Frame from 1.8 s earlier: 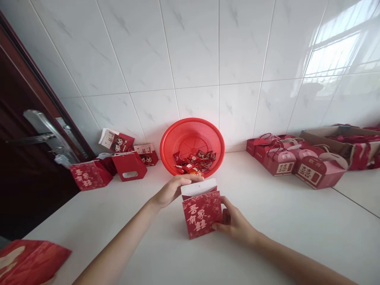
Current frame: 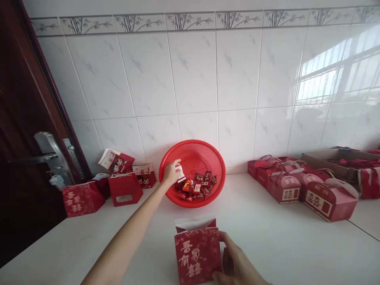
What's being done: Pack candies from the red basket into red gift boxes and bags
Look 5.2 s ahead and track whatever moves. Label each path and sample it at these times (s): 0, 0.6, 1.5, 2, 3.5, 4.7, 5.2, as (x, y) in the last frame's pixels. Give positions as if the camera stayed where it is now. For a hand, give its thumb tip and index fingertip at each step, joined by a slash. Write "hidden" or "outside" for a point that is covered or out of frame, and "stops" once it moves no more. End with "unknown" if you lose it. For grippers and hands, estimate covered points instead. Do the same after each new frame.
bunch of red wrapped candies: (179, 173) (184, 172) (196, 175) (197, 169) (225, 228) (229, 230) (229, 230)
left hand: (178, 170)/(181, 160) (183, 167)/(185, 164) (200, 180)/(206, 172) (200, 173)/(203, 171) (203, 188)/(205, 183) (205, 187)/(204, 191) (208, 182)/(207, 187)
right hand: (214, 278)/(208, 239) (223, 263)/(214, 236) (220, 265)/(212, 236) (229, 239)/(218, 229) (227, 230)/(229, 228) (226, 231)/(226, 230) (227, 228)/(226, 225)

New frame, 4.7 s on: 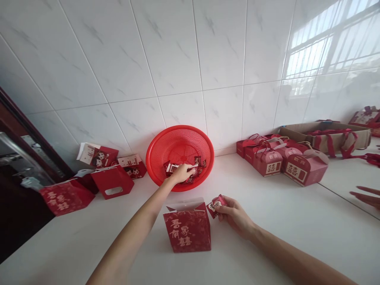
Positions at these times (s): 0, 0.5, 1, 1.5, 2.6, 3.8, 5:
bunch of red wrapped candies: (216, 206) (216, 206) (219, 202) (222, 202) (228, 201) (229, 196) (228, 196)
left hand: (194, 171)/(194, 175) (195, 166)/(195, 170) (210, 182)/(213, 185) (207, 185)/(209, 185) (223, 204)/(222, 205) (220, 202)/(229, 198) (219, 195)/(223, 193)
right hand: (213, 207)/(214, 207) (214, 205)/(214, 202) (217, 205)/(217, 199) (221, 195)/(225, 202) (226, 194)/(228, 201) (228, 191)/(225, 193) (224, 199)/(222, 185)

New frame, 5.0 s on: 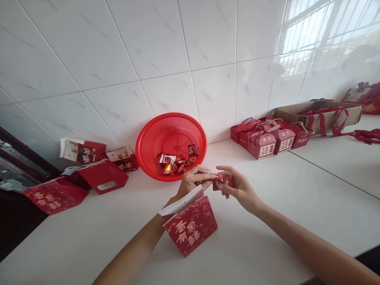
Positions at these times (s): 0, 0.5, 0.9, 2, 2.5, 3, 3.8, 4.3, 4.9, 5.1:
bunch of red wrapped candies: (221, 181) (221, 183) (217, 181) (213, 181) (209, 182) (214, 184) (215, 182) (214, 186) (214, 183) (215, 182)
left hand: (213, 181)/(217, 178) (207, 175)/(209, 158) (216, 178)/(211, 164) (212, 178)/(206, 167) (214, 183)/(211, 170) unknown
right hand: (218, 184)/(216, 171) (221, 178)/(225, 184) (219, 179)/(224, 183) (219, 187)/(215, 173) (214, 187)/(210, 182) (216, 187)/(216, 185) (217, 182)/(216, 182) (215, 185)/(212, 182) (215, 182)/(217, 183) (217, 181)/(219, 181)

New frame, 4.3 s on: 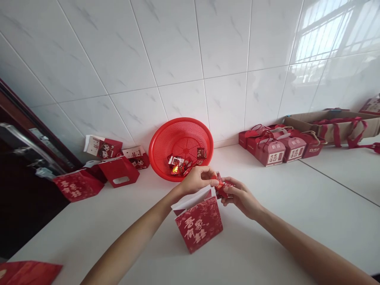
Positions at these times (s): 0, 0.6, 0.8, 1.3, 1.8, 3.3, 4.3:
red floral gift bag with Chinese characters: (198, 222) (198, 222) (198, 222) (203, 220) (202, 222) (199, 220) (188, 221)
bunch of red wrapped candies: (221, 188) (221, 185) (223, 184) (213, 175) (209, 182) hidden hidden
left hand: (221, 183)/(216, 181) (180, 174)/(185, 177) (183, 204)/(190, 208) (197, 209)/(195, 191) (198, 214)/(195, 188) (193, 208)/(191, 188) (180, 195)/(180, 195)
right hand: (222, 187)/(220, 184) (223, 184)/(224, 185) (225, 182)/(226, 183) (215, 179)/(214, 173) (202, 193)/(197, 190) (205, 195)/(198, 178) (193, 188)/(202, 193)

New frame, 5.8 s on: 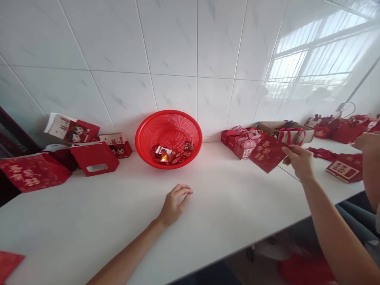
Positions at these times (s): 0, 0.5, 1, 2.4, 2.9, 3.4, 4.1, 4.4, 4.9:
plain red gift bag with window: (95, 159) (95, 159) (95, 159) hidden hidden (176, 183) (179, 192) stops

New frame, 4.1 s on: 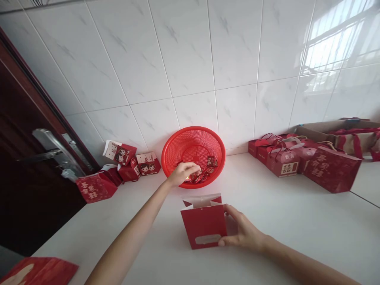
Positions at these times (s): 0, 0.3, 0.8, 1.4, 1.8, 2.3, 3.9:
red plastic basket: (194, 157) (194, 157) (194, 157) (193, 162) (194, 168) stops
red and white wrapped candy: hidden hidden hidden (193, 174) (190, 171) (192, 160) (230, 204)
left hand: (200, 167)/(201, 176) (208, 182)/(206, 171) (206, 179)/(201, 176) (194, 171)/(198, 166) (195, 165)/(196, 162) (196, 161)/(196, 155) (199, 184)/(201, 184)

